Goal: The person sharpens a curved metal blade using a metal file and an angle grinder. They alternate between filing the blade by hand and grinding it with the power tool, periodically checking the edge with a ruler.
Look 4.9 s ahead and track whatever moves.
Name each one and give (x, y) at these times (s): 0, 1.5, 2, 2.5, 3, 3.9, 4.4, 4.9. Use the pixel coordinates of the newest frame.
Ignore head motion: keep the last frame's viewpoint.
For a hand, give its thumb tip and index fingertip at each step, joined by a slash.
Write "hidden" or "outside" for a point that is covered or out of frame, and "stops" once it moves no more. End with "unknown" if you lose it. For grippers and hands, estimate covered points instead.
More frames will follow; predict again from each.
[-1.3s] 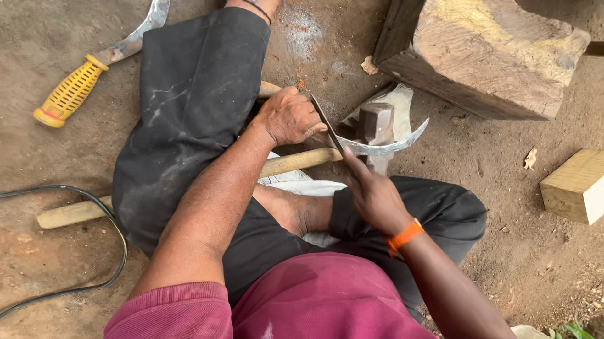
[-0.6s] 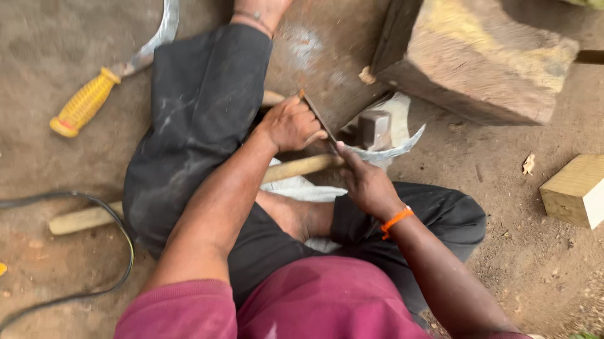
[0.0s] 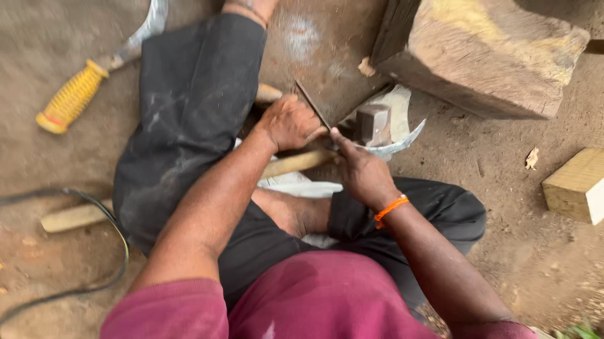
sickle with wooden handle: (363, 151) (343, 140) (338, 136) (333, 136) (337, 134) (336, 141) (345, 137) (352, 136)
metal file with wooden handle: (320, 114) (351, 163) (351, 153) (359, 157) (352, 153) (348, 162) (353, 160) (341, 133)
flat yellow-striped file: (313, 105) (345, 152) (346, 144) (352, 147) (345, 144) (344, 153) (348, 150) (336, 123)
right hand: (344, 167)/(343, 135) (360, 196)/(358, 163) (357, 193)/(355, 158) (387, 211)/(385, 179) (367, 193)/(363, 158) (361, 203)/(358, 167) (360, 194)/(358, 161) (356, 186)/(357, 154)

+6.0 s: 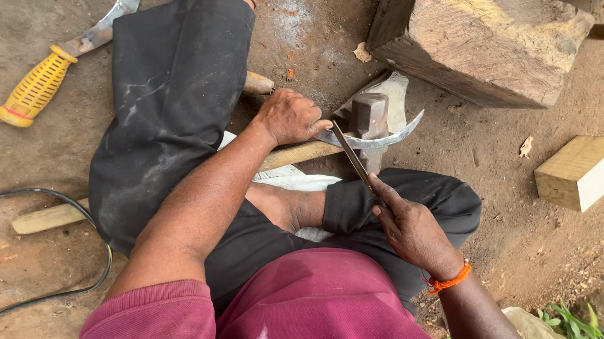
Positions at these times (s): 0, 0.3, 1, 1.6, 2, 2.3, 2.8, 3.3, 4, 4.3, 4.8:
metal file with wooden handle: (357, 164) (355, 165) (404, 154) (353, 187) (359, 188) (362, 195) (367, 186) (376, 172) outside (339, 110) (432, 191)
flat yellow-striped file: (350, 153) (349, 155) (446, 120) (377, 183) (379, 187) (373, 196) (377, 189) (391, 174) (415, 169) (427, 171) (397, 224)
left hand: (329, 127)/(307, 122) (327, 130)/(306, 123) (353, 157)/(352, 115) (320, 202)/(328, 188) (336, 199)/(337, 187) (346, 206)/(345, 192) (347, 190)/(361, 176) (345, 177)/(349, 168) (236, 31)/outside (343, 162)/(337, 133) (406, 263)/(402, 227)
right hand: (375, 211)/(373, 174) (377, 217)/(375, 182) (401, 167)/(389, 156) (335, 188)/(329, 188) (338, 191)/(333, 186) (335, 188)/(335, 181) (342, 175)/(341, 169) (348, 162)/(339, 175) (373, 185)/(368, 195) (372, 219)/(377, 219) (373, 299)/(377, 279)

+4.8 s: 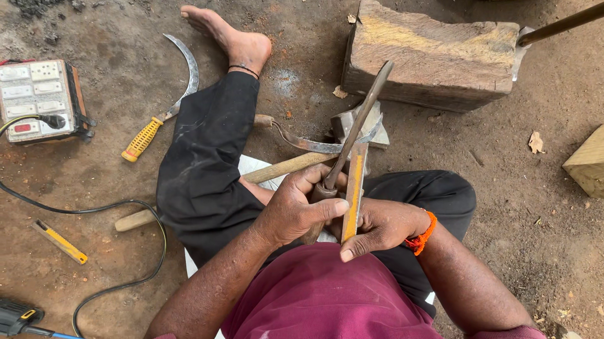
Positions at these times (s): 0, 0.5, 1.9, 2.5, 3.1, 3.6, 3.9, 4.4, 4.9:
sickle with wooden handle: (310, 145) (310, 145) (310, 145) (310, 145) (310, 145) (310, 145) (310, 145) (310, 145) (307, 127)
metal file with wooden handle: (347, 149) (342, 149) (336, 160) (332, 158) (341, 153) (316, 186) (335, 149) (361, 126) (373, 153)
flat yellow-striped file: (354, 193) (356, 198) (305, 119) (310, 129) (324, 125) (308, 177) (317, 142) (348, 124) (365, 144)
left hand: (341, 206)/(344, 185) (348, 216)/(347, 193) (301, 125)/(299, 120) (308, 133)/(306, 128) (301, 132)/(297, 108) (262, 166)/(264, 159) (282, 148)/(282, 139) (290, 119)/(289, 113) (333, 139)/(322, 140)
right hand: (343, 258)/(352, 248) (347, 264)/(355, 254) (350, 199)/(334, 171) (346, 195)/(331, 178) (349, 189)/(346, 169) (335, 208)/(335, 194) (395, 182)/(387, 160) (374, 130)/(373, 124) (390, 183)/(387, 167)

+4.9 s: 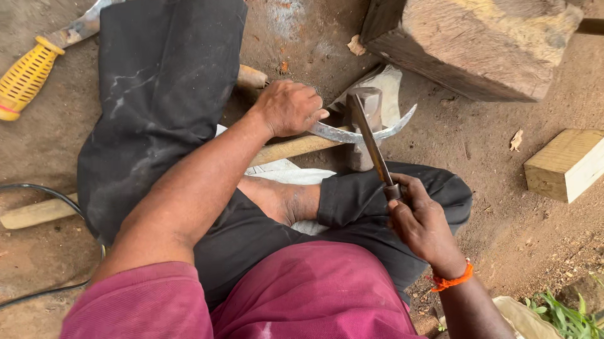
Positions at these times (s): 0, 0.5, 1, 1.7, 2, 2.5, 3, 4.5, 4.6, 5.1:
sickle with wooden handle: (332, 134) (332, 134) (349, 139) (341, 141) (331, 142) (335, 139) (349, 137) (334, 138) stops
metal file with wooden handle: (377, 155) (356, 159) (341, 137) (343, 148) (322, 116) (358, 163) (324, 109) (341, 147) (347, 153) (360, 161)
flat yellow-striped file: (369, 141) (350, 150) (336, 129) (336, 137) (315, 108) (350, 153) (318, 100) (336, 138) (342, 145) (353, 153)
left hand: (324, 116)/(308, 111) (328, 126)/(305, 118) (329, 128)/(308, 122) (327, 129)/(308, 123) (328, 130)/(310, 124) (328, 129)/(307, 123) (328, 124)/(312, 121) (329, 125)/(311, 121) (328, 130)/(308, 124) (333, 126)/(312, 121)
right hand: (392, 200)/(388, 175) (382, 207)/(375, 170) (359, 180)/(355, 149) (358, 190)/(355, 155) (345, 164)/(341, 132) (379, 217)/(378, 183) (339, 162)/(337, 124) (355, 189)/(351, 151) (356, 191)/(353, 155) (383, 211)/(381, 179)

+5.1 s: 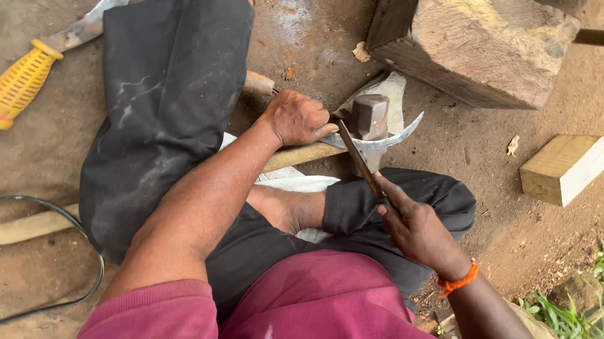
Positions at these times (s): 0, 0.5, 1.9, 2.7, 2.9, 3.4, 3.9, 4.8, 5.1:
sickle with wooden handle: (338, 140) (340, 140) (344, 139) (336, 132) (334, 137) (339, 135) (349, 140) (356, 140) (348, 137)
metal file with wooden handle: (363, 164) (359, 163) (347, 140) (391, 135) (369, 160) (345, 135) (323, 114) (324, 104) (336, 126)
flat yellow-striped file: (357, 155) (353, 154) (342, 132) (385, 116) (362, 147) (340, 127) (317, 104) (318, 94) (331, 116)
left hand: (337, 128)/(315, 122) (334, 129)/(312, 123) (332, 128)/(314, 121) (326, 125)/(310, 119) stops
right hand: (385, 214)/(383, 181) (376, 215)/(377, 177) (354, 179)/(354, 145) (390, 176)/(389, 162) (384, 205)/(388, 173) (354, 175)/(352, 140) (350, 170)/(349, 137) (338, 158)/(341, 123) (350, 175)/(348, 141)

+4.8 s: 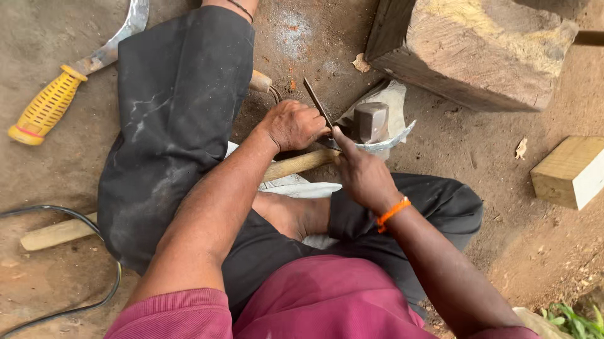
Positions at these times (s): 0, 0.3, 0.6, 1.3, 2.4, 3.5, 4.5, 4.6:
sickle with wooden handle: (357, 146) (349, 143) (336, 140) (342, 140) (356, 142) (344, 145) stops
metal file with wooden handle: (323, 112) (335, 133) (359, 140) (326, 127) (330, 115) (347, 156) (355, 165) (356, 166)
flat yellow-striped file: (317, 103) (330, 124) (352, 128) (319, 118) (325, 106) (341, 146) (348, 156) (350, 157)
right hand: (339, 164)/(340, 130) (351, 180)/(348, 148) (366, 179)/(365, 146) (347, 182)/(344, 146) (344, 169)/(343, 134) (355, 191)/(352, 155) (373, 212)/(372, 178) (370, 209)/(369, 175)

